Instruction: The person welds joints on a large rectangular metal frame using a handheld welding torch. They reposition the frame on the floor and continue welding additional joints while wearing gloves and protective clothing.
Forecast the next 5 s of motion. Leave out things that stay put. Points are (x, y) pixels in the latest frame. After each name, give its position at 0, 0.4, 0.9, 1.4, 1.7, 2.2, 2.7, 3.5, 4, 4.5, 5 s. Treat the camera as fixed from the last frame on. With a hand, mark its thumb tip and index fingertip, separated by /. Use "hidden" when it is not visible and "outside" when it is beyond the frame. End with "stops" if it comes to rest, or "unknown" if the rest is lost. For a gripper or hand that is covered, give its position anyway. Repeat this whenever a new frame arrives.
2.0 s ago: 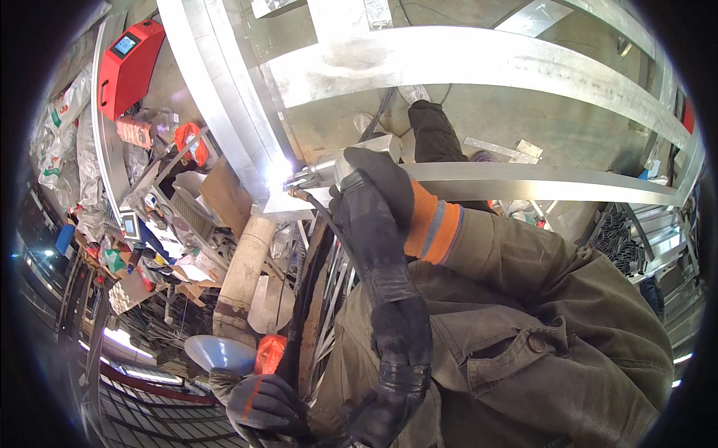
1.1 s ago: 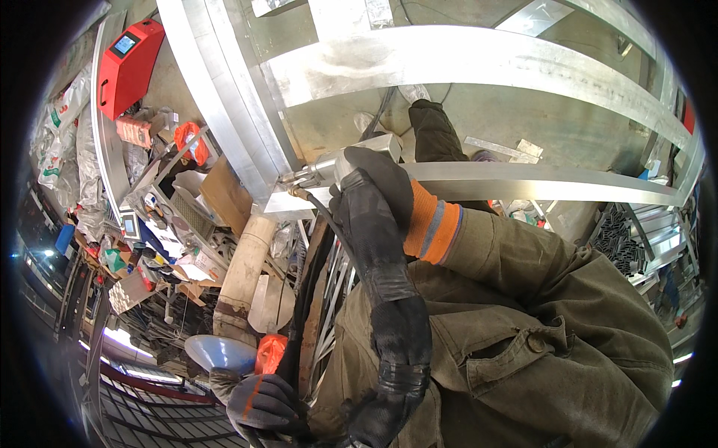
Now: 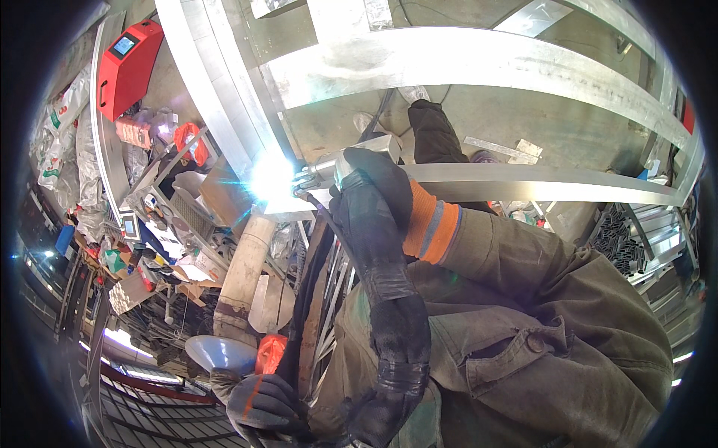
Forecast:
right hand: (354, 186)/(349, 159) (355, 199)/(345, 158) (361, 183)/(343, 157) (359, 195)/(343, 162) (356, 197)/(338, 169) (358, 197)/(341, 169) (365, 204)/(362, 159) (363, 189)/(350, 168) stops

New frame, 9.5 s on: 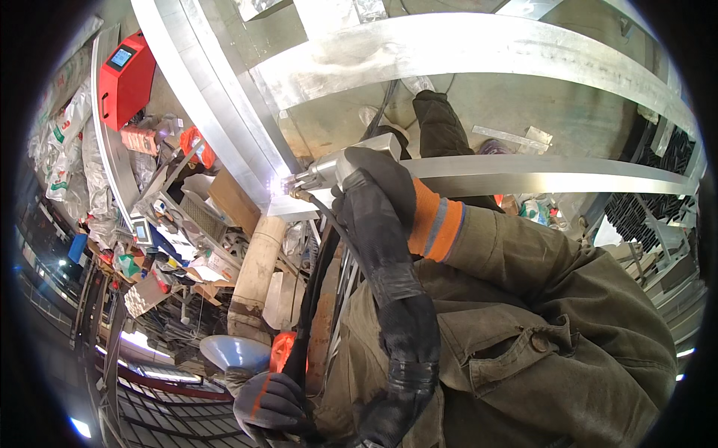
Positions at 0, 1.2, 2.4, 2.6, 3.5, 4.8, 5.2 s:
silver handheld welding torch with black wrapped cable: (352, 169) (349, 169) (353, 166) (353, 167) (350, 168) (354, 164) (410, 174)
left hand: (286, 441)/(298, 423) outside/(298, 424) outside/(302, 424) outside/(300, 424) (290, 436)/(298, 421) (278, 447)/(298, 426) (272, 400)/(286, 376)
right hand: (365, 191)/(347, 160) (362, 192)/(346, 160) (365, 187)/(349, 156) (363, 189)/(346, 157) (354, 196)/(344, 160) (367, 187)/(352, 157) (415, 176)/(386, 174)

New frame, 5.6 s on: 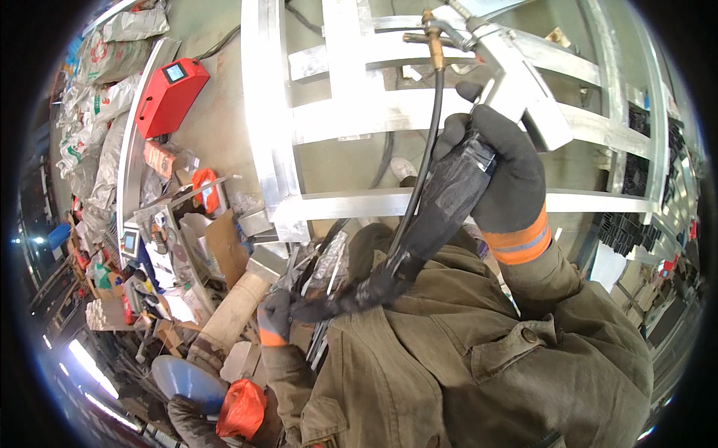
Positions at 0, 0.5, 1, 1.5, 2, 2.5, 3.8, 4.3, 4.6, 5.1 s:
silver handheld welding torch with black wrapped cable: (503, 99) (545, 185) (431, 139) (526, 105) (447, 128) (409, 129) (352, 188) (350, 186) stops
left hand: (283, 296)/(294, 302) (321, 271)/(325, 263) (293, 260)/(292, 250) (245, 169)/(230, 162) (267, 99)/(229, 102) (265, 102)/(241, 114) (384, 329)/(380, 330) (387, 298)/(383, 315) (390, 296)/(386, 312) (396, 285)/(389, 303)
right hand: (491, 115)/(459, 113) (513, 283)/(499, 232) (426, 377)/(408, 354) (537, 110)/(497, 118) (434, 157)/(424, 151) (399, 149)/(392, 146) (350, 191)/(333, 204) (347, 186)/(335, 201) stops

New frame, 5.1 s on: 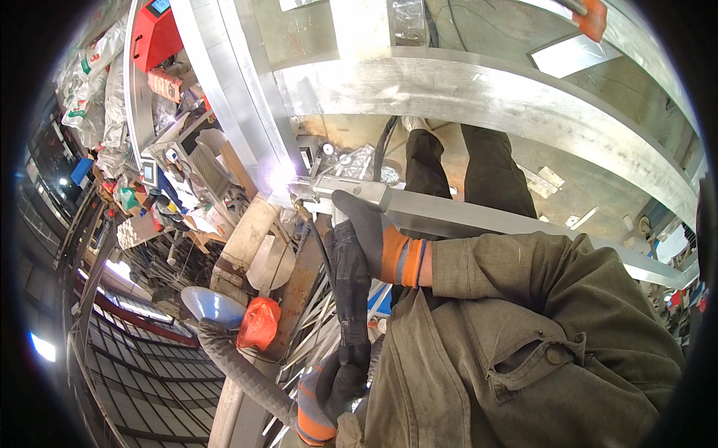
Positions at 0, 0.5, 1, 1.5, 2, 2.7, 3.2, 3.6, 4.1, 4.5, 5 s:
silver handheld welding torch with black wrapped cable: (343, 200) (344, 201) (298, 229) (273, 286) (284, 282) (348, 227) (349, 210) (347, 202) stops
left hand: (355, 367)/(356, 355) (354, 372)/(357, 364) (218, 287)/(235, 252) (195, 294)/(208, 288) (205, 279)/(224, 275) (354, 383)/(343, 354) (364, 394)/(349, 358) (366, 386)/(345, 348) stops
right hand: (341, 192)/(330, 212) (344, 194)/(331, 207) (308, 225)/(298, 252) (298, 262)/(295, 279) (302, 268)/(303, 287) (346, 209)/(333, 220) (348, 185)/(335, 195) stops

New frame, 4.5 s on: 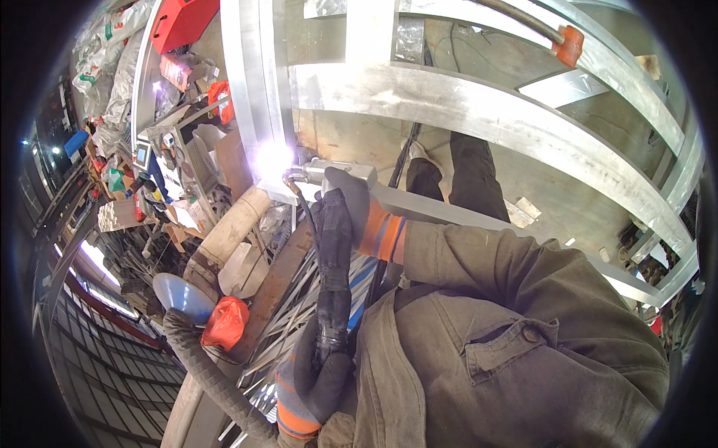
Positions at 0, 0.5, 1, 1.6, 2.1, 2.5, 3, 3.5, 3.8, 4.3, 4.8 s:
silver handheld welding torch with black wrapped cable: (334, 180) (334, 180) (336, 181) (335, 180) (334, 181) (340, 181) (338, 181) (338, 182) (337, 182) (338, 182) (366, 196)
left hand: (342, 357)/(318, 321) (339, 358)/(320, 317) (341, 358)/(322, 315) (343, 359)/(324, 320) (341, 360)/(322, 317) (340, 361)/(321, 319) (336, 359)/(318, 320) (336, 358)/(319, 319) (338, 359)/(320, 320) (339, 360)/(323, 319) (324, 395)/(314, 364)
right hand: (333, 171)/(321, 182) (333, 170)/(320, 182) (334, 170)/(320, 181) (334, 169)/(323, 180) (334, 170)/(322, 182) (339, 171)/(328, 181) (336, 171)/(325, 184) (334, 172)/(325, 185) (335, 171)/(323, 182) (335, 171)/(322, 182) (368, 185)/(344, 207)

